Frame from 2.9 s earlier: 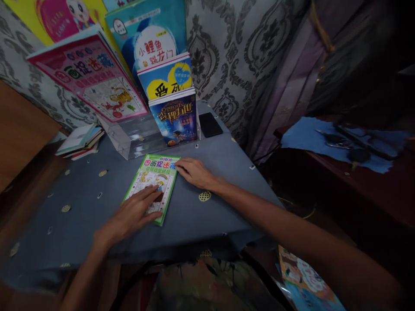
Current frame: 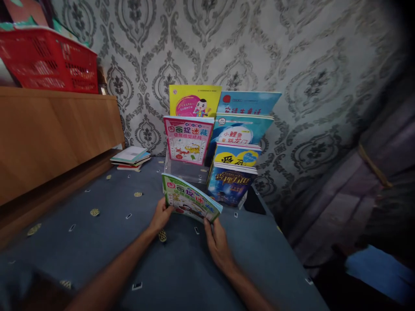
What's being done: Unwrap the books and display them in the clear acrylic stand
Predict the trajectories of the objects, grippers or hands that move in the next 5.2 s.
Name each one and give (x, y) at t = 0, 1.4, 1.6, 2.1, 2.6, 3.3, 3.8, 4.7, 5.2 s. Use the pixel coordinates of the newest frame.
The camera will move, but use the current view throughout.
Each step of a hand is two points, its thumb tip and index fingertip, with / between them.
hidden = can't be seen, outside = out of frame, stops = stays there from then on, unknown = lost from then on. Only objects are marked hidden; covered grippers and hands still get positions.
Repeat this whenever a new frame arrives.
green picture book: (189, 200) (191, 204) (184, 199) (180, 200) (171, 152) (182, 130) (188, 135) stops
left hand: (176, 206)/(177, 201) (173, 205)/(173, 194) (171, 201)/(170, 193) (166, 200)/(166, 193) (163, 151)/(161, 145) (168, 141)/(169, 136) (169, 146)/(171, 143) (171, 138)/(171, 138) (171, 136)/(170, 137)
right hand: (204, 220)/(201, 211) (209, 215)/(208, 226) (206, 210)/(199, 206) (200, 213)/(194, 204) (200, 161)/(193, 153) (204, 142)/(199, 141) (210, 130)/(209, 115) (210, 135)/(212, 110) (200, 148)/(194, 134)

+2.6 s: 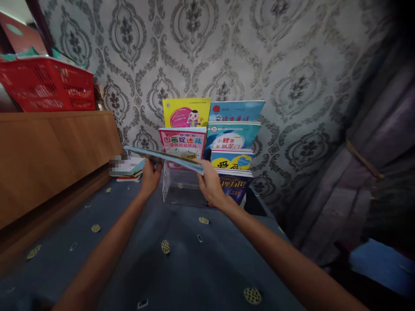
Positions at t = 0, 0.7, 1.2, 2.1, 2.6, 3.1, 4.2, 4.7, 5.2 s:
green picture book: (169, 161) (178, 139) (183, 144) stops
left hand: (161, 161)/(159, 156) (165, 151)/(166, 146) (167, 155)/(168, 152) (168, 147)/(168, 147) (167, 146)/(167, 146) (167, 144)/(167, 147) (165, 149)/(167, 150) (147, 178)/(148, 174) (134, 177)/(130, 167)
right hand: (197, 169)/(189, 161) (199, 150)/(195, 149) (204, 138)/(201, 125) (204, 143)/(204, 120) (196, 156)/(189, 143) (194, 156)/(189, 146) (194, 164)/(187, 153) unknown

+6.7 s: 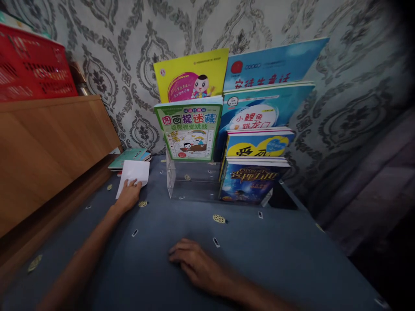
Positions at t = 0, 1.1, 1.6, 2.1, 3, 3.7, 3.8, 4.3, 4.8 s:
thin white booklet: (134, 177) (150, 219) (179, 249) (241, 274) (288, 291) (285, 290) (286, 291) (290, 289) (286, 288)
left hand: (134, 191)/(141, 186) (146, 201)/(140, 197) (162, 218)/(152, 214) (191, 240)/(191, 236) (223, 258)/(222, 243) (222, 258)/(221, 241) (222, 258)/(221, 240) (233, 259)/(234, 243) (248, 260)/(243, 241)
right hand: (180, 263)/(168, 262) (185, 257)/(174, 263) (200, 273)/(190, 274) (201, 273)/(189, 274) (234, 254)/(222, 239) (288, 264)/(271, 245) (291, 265)/(273, 245) (285, 258)/(270, 239) (283, 259)/(269, 239)

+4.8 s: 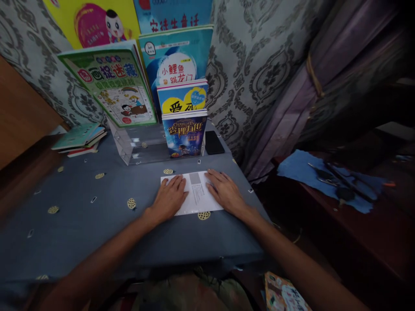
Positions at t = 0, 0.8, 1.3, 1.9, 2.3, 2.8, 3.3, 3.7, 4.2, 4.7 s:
thin white booklet: (193, 193) (193, 192) (192, 192) (193, 194) (193, 194) (192, 194) (192, 193) (195, 189) (194, 178) (204, 184)
left hand: (186, 190)/(186, 180) (158, 185)/(168, 177) (160, 185)/(168, 178) (163, 186)/(169, 178) (192, 185)/(204, 179) (211, 216)/(230, 216) (199, 208)/(212, 200) (196, 196)/(199, 197) (180, 170)/(181, 166) (180, 174)/(176, 165)
right hand: (208, 184)/(203, 175) (170, 194)/(165, 191) (168, 218)/(160, 215) (211, 174)/(203, 171) (213, 171)/(205, 165) (214, 171)/(205, 166) (212, 174)/(205, 171) (220, 168)/(209, 178) (212, 177)/(205, 175) (213, 169)/(209, 168)

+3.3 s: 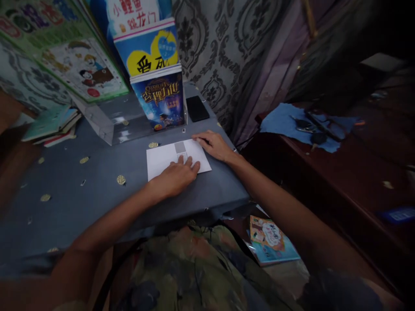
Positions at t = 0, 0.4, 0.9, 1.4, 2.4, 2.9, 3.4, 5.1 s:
thin white booklet: (178, 161) (179, 156) (175, 144) (187, 150) (189, 156) stops
left hand: (185, 173)/(197, 164) (179, 161)/(183, 162) (159, 138)/(160, 134) (164, 144)/(159, 136) (170, 154)/(170, 146) (171, 154)/(170, 146) (172, 153)/(172, 146) (176, 146)/(183, 141)
right hand: (195, 139)/(189, 138) (200, 131)/(193, 144) (192, 139)/(187, 140) (194, 133)/(192, 133) (170, 142)/(160, 137) (173, 139)/(168, 134) (198, 123)/(193, 122) (195, 133)/(189, 130)

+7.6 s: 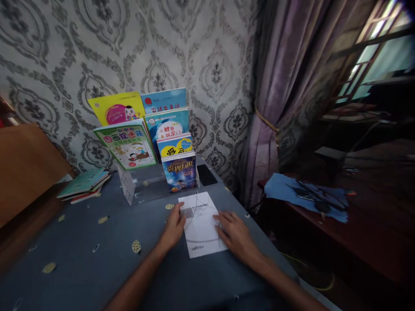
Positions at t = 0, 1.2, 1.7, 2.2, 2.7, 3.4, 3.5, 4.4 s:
thin white booklet: (202, 223) (177, 204) (163, 207) (142, 200) (138, 197) (130, 170) (128, 165) (132, 147)
left hand: (183, 216)/(185, 205) (163, 209)/(163, 199) (155, 211)/(155, 206) (138, 201)/(137, 199) (132, 190)/(129, 187) (119, 161)/(117, 158) (120, 160)/(119, 157) (118, 150)/(117, 148)
right hand: (218, 225)/(212, 218) (194, 215)/(188, 211) (183, 217)/(177, 211) (162, 200)/(155, 199) (154, 183)/(148, 176) (144, 158)/(140, 150) (144, 155)/(140, 150) (142, 134)/(138, 133)

